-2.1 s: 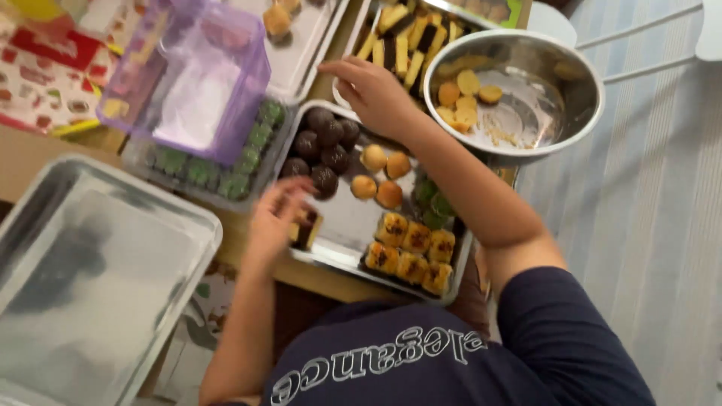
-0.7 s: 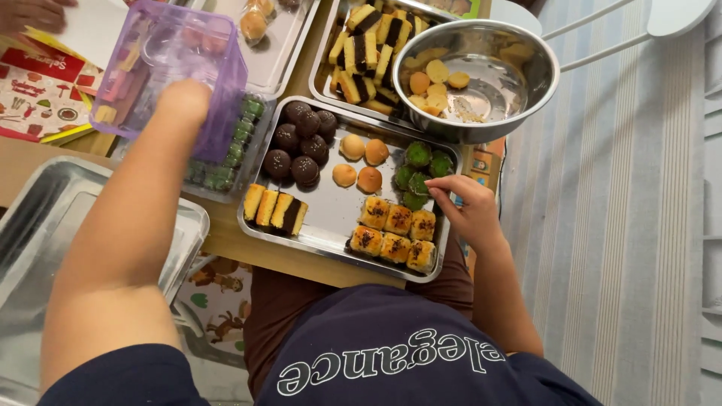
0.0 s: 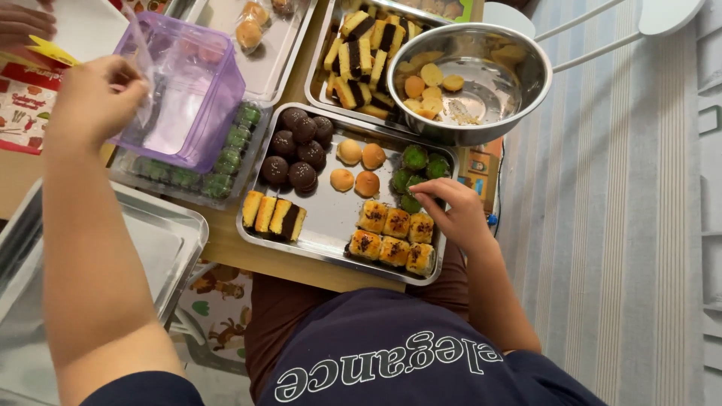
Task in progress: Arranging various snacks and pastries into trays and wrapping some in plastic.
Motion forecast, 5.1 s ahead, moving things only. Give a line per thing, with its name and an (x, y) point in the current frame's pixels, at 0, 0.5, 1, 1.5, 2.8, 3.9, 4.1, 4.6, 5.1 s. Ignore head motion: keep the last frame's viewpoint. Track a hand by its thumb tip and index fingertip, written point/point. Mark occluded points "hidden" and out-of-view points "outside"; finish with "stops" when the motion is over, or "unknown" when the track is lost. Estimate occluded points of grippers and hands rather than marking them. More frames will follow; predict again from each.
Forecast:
small clear plastic bag: (140, 62) (341, 186) (343, 188) (343, 209) (342, 212) (340, 206) (325, 188) (319, 182) (317, 180)
left hand: (137, 90)/(141, 86) (318, 207)/(320, 208) (313, 179)/(316, 213) (339, 229)/(338, 191) (349, 204)/(343, 201) (333, 201)/(331, 199) (314, 193)/(312, 191) (310, 188)/(308, 186) (308, 186)/(306, 186)
right hand: (418, 198)/(414, 189) (356, 183)/(349, 145) (373, 169)/(373, 168) (367, 184)/(366, 192) (343, 204)/(343, 201) (354, 226)/(346, 224) (384, 162)/(382, 149) (371, 177)/(379, 176) (361, 190)/(366, 177)

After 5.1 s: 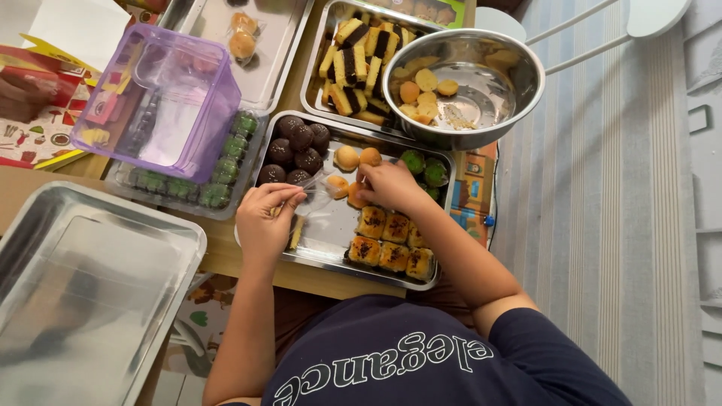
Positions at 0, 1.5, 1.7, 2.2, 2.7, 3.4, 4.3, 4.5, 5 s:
round golden pastry: (359, 195) (347, 185) (347, 186) (338, 193) (336, 203) (336, 223) (338, 206) stops
small clear plastic bag: (315, 187) (336, 207) (337, 209) (339, 204) (336, 207) (335, 208) (336, 179) (336, 179) (342, 184)
left hand: (305, 193)/(304, 193) (331, 195)/(329, 190) (330, 196)/(331, 189) (348, 206)/(329, 177) (339, 204)/(349, 181) (322, 176)/(345, 174) (320, 182)/(333, 172) (323, 182)/(337, 178) (338, 190)/(346, 191)
right hand: (358, 196)/(363, 183) (351, 183)/(360, 168) (350, 185)/(360, 171) (347, 186)/(345, 177) (339, 214)/(340, 189) (335, 208)/(343, 207) (347, 189)/(351, 179) (348, 189)/(354, 187) (365, 164)/(373, 125)

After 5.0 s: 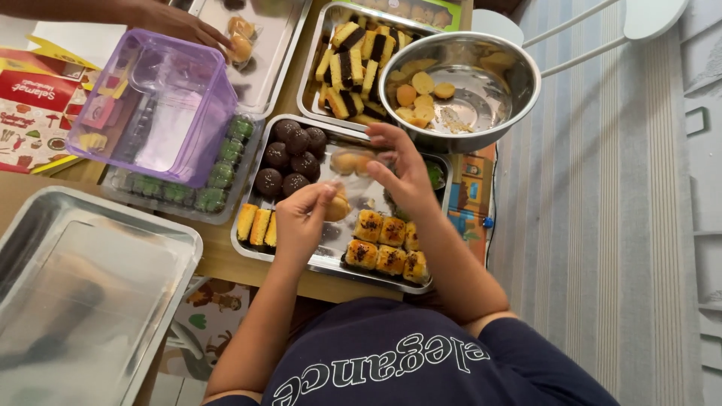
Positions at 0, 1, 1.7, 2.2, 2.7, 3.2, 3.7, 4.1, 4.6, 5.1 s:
round golden pastry: (335, 205) (338, 207) (348, 217) (349, 221) (351, 208) (353, 207) (355, 205) (356, 204) (348, 205) (329, 186)
small clear plastic bag: (338, 183) (342, 189) (340, 198) (345, 211) (341, 203) (330, 206) (331, 206) (353, 202) (345, 204) (329, 186)
left hand: (334, 188)/(342, 189) (337, 193)/(333, 191) (331, 194)/(324, 194) (330, 202)/(326, 200) (346, 218)/(339, 174) (337, 205)/(331, 185) (322, 194)/(317, 171) (346, 228)/(335, 180) (356, 224)/(340, 190) (322, 193)/(308, 172)
right hand: (361, 162)/(369, 124) (356, 188)/(360, 185) (355, 192)/(354, 186) (355, 194)/(352, 188) (361, 188)/(355, 185) (349, 207)/(334, 200) (335, 217)/(330, 204) (357, 207)/(358, 182) (353, 205)/(354, 186) (323, 206)/(330, 165)

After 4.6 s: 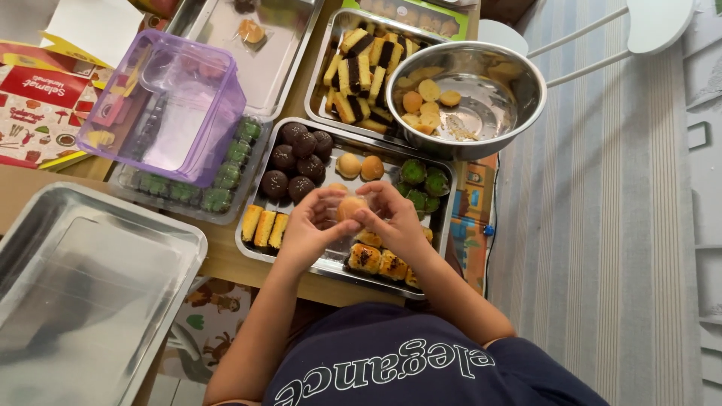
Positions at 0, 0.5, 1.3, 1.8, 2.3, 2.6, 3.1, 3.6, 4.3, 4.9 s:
round golden pastry: (352, 210) (334, 190) (247, 81) (259, 73) (272, 66) (279, 62) stops
small clear plastic bag: (350, 209) (334, 190) (247, 81) (259, 73) (272, 66) (279, 62) stops
small clear plastic bag: hidden hidden hidden hidden hidden hidden hidden hidden (183, 117) (168, 106)
left hand: (360, 229)/(345, 195) (327, 197)/(314, 176) (303, 213)/(290, 193) (305, 212)/(297, 194) (306, 214)/(300, 197) (303, 213)/(297, 197) (205, 162)/(194, 150) (213, 155)/(188, 111) (195, 146)/(184, 108) (160, 107)/(156, 94)
right hand: (358, 211)/(359, 191) (328, 210)/(336, 169) (239, 89)/(240, 55) (227, 101)/(195, 75) (257, 76)/(243, 54) (303, 55)/(263, 33) (450, 230)/(440, 212) (453, 253)/(445, 240) (442, 253)/(434, 241) (442, 252)/(434, 240)

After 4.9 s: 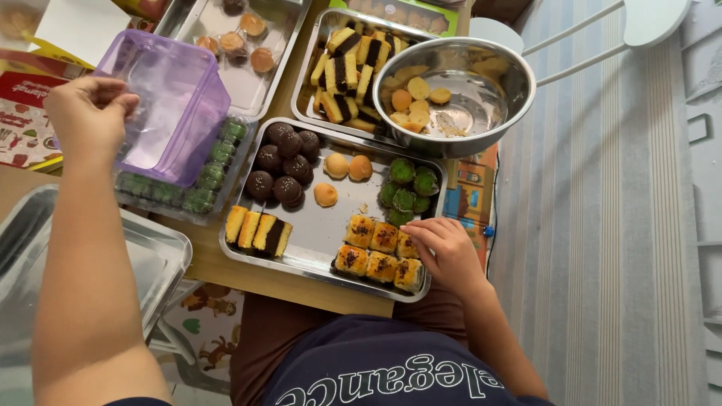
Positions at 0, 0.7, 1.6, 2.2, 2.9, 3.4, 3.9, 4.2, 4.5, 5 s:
small clear plastic bag: (138, 99) (281, 175) (341, 240) (337, 239) (336, 245) (338, 245) (343, 247) (344, 247) (336, 247) (337, 253)
left hand: (130, 100)/(125, 88) (255, 183)/(264, 181) (339, 228)/(342, 223) (333, 227)/(338, 221) (330, 224)/(333, 228) (337, 224)/(340, 231) (346, 234)/(340, 225) (346, 234)/(339, 221) (341, 231)/(324, 222) (343, 227)/(332, 222)
right hand: (413, 239)/(405, 228) (379, 221)/(378, 187) (348, 226)/(346, 224) (347, 226)/(344, 223) (345, 222)/(345, 225) (342, 225)/(344, 227) (344, 221)/(348, 226) (352, 215)/(355, 217) (336, 237)/(337, 227) (337, 232)/(342, 231)

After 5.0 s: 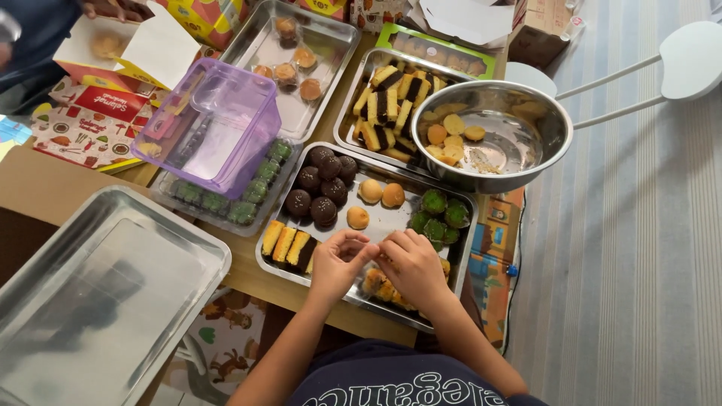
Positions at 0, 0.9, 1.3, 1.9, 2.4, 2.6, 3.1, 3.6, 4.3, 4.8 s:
round golden pastry: (358, 218) (358, 218) (358, 218) (358, 218) (358, 218) (358, 218) (358, 218) (358, 218) (355, 223) (369, 205)
small clear plastic bag: (371, 274) (370, 263) (367, 263) (363, 263) (362, 262) (364, 262) (365, 261) (355, 251) (333, 234) (337, 229)
left hand: (379, 249)/(367, 244) (379, 248)/(377, 245) (396, 266)/(393, 258) (371, 253)/(374, 246) (370, 247)/(369, 248) (370, 245)/(367, 246) (374, 248)/(372, 251) (353, 234)/(348, 234) (328, 214)/(319, 218) (332, 212)/(324, 216)
right hand: (374, 253)/(380, 253) (362, 273)/(376, 274) (374, 281)/(385, 281) (366, 274)/(361, 273) (361, 273)/(359, 272) (363, 275)/(359, 272) (371, 275)/(365, 269) (388, 251)/(379, 240) (359, 225)/(364, 216) (364, 218)/(370, 195)

